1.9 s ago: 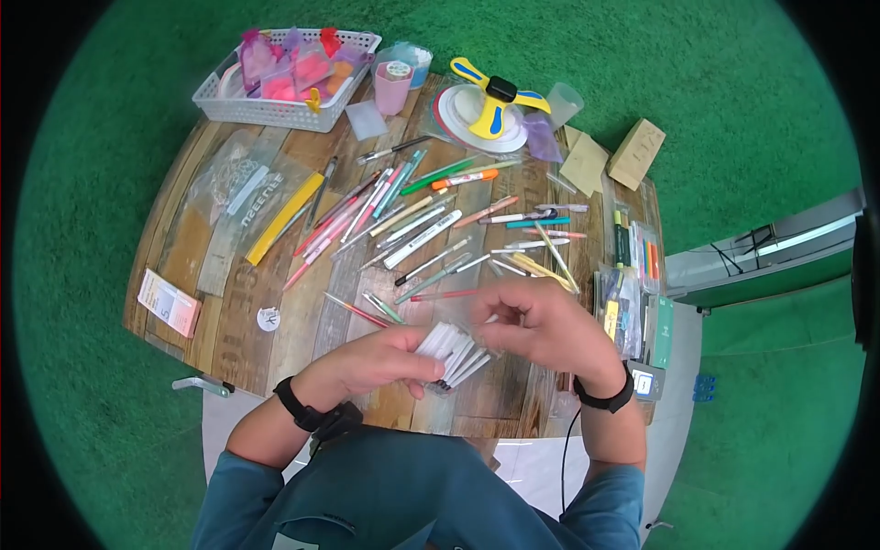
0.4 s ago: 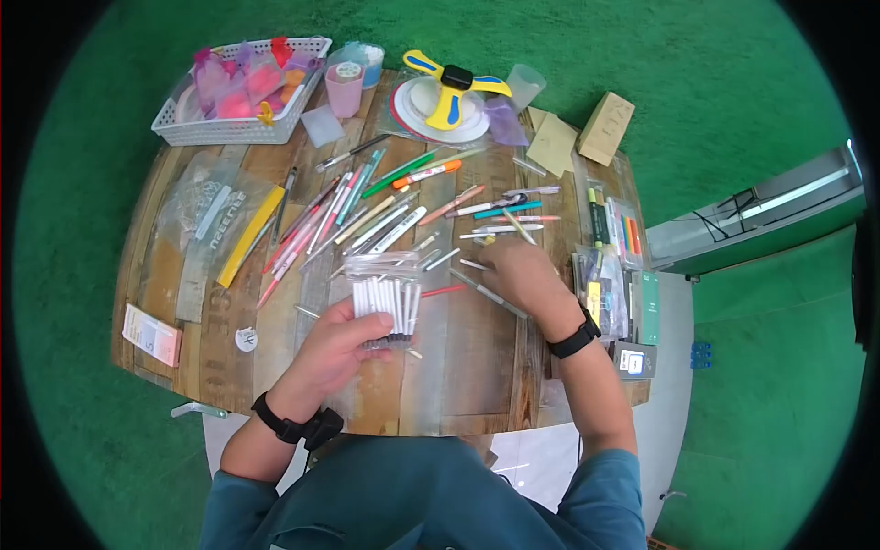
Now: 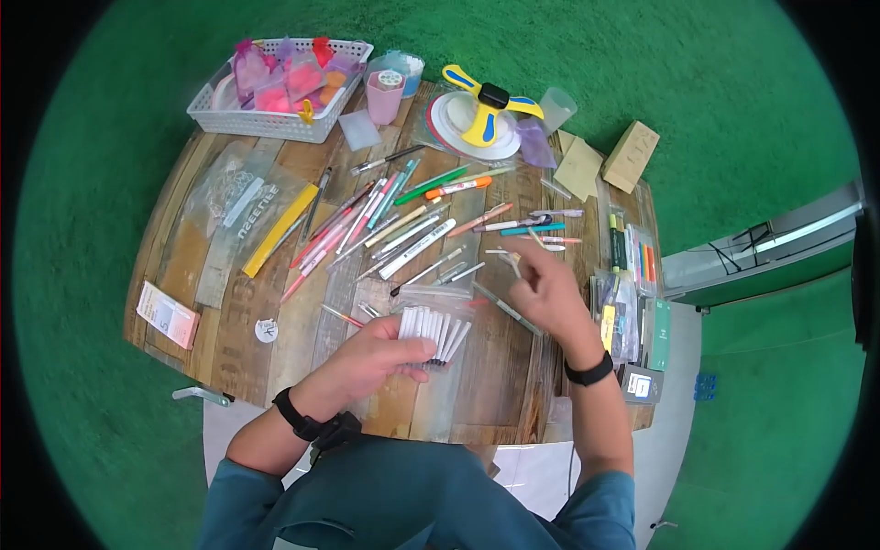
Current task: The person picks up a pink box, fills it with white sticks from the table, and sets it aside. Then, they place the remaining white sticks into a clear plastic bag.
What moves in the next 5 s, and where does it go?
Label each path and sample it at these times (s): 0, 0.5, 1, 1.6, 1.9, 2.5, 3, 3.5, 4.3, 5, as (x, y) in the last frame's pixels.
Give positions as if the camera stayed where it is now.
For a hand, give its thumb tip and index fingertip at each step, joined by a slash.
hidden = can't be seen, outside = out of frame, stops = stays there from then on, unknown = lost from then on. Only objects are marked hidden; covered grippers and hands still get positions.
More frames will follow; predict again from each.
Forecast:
clear plastic bag of white sticks: (433, 327) (453, 348) (451, 345) (369, 282) (372, 286) (427, 326) (439, 348) (438, 345) (412, 315) (441, 347)
white stick: (516, 268) (508, 299) hidden hidden hidden hidden hidden hidden hidden hidden
white stick: (467, 271) (467, 271) (467, 271) (462, 275) (460, 278) (518, 300) (489, 327) hidden hidden hidden
white stick: hidden hidden (537, 290) (537, 290) (537, 290) (537, 290) (537, 290) (537, 290) (526, 303) (516, 315)
left hand: (428, 345)/(441, 332) (452, 372)/(464, 361) (452, 370)/(464, 354) (373, 284)/(390, 272) (376, 291)/(392, 281) (427, 344)/(439, 329) (437, 372)/(445, 359) (438, 366)/(447, 355) (419, 332)/(429, 315) (445, 381)/(456, 359)
right hand: (520, 285)/(507, 258) (501, 306)/(516, 264) (486, 329)/(478, 313) (479, 283)/(476, 280) (472, 272)/(473, 271) (519, 301)/(512, 293) (487, 334)/(481, 330) (472, 338)/(464, 327) (531, 288)/(534, 285) (511, 324)/(504, 305)

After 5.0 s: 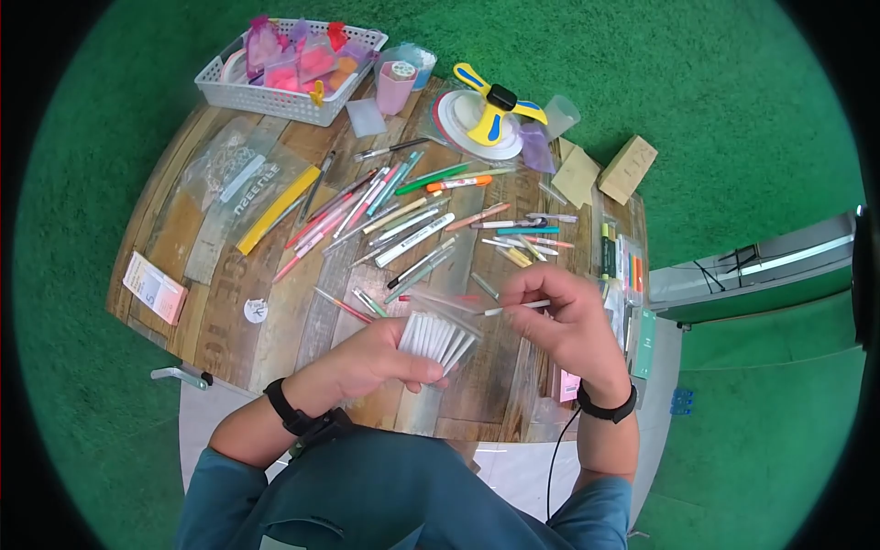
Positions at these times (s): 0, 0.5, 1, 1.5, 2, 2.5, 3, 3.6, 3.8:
clear plastic bag of white sticks: (437, 337) (438, 341) (409, 310) (415, 306) (449, 328) (444, 338) (433, 326) (442, 348) (447, 350)
white stick: (498, 243) (498, 243) (498, 243) (489, 225) (563, 273) (502, 303) hidden hidden hidden
left hand: (440, 371)/(450, 350) (441, 371)/(450, 353) (414, 324)/(423, 310) (419, 320)/(429, 309) (451, 346)/(459, 335) (448, 364)/(456, 353) (439, 352)/(450, 335) (447, 372)/(458, 349) (450, 377)/(459, 357)
right hand: (510, 316)/(505, 298) (481, 324)/(470, 305) (510, 255)/(508, 249) (496, 237)/(498, 237) (541, 290)/(554, 257) (495, 308)/(501, 278) (510, 320)/(500, 304) (475, 357)/(482, 331) (470, 363)/(473, 334)

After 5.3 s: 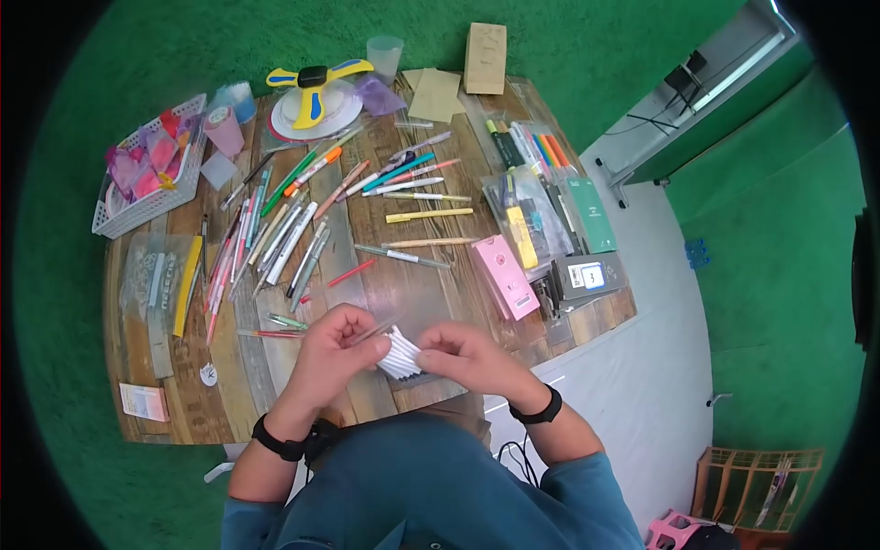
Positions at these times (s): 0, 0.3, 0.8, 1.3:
clear plastic bag of white sticks: (396, 352) (415, 363) (432, 375) (439, 366)
left hand: (384, 349)/(376, 330) (405, 370)/(405, 337) (418, 354)/(419, 351) (427, 336)/(429, 345)
right hand: (420, 357)/(415, 356) (439, 362)/(432, 359) (453, 364)/(447, 361) (468, 361)/(462, 358)

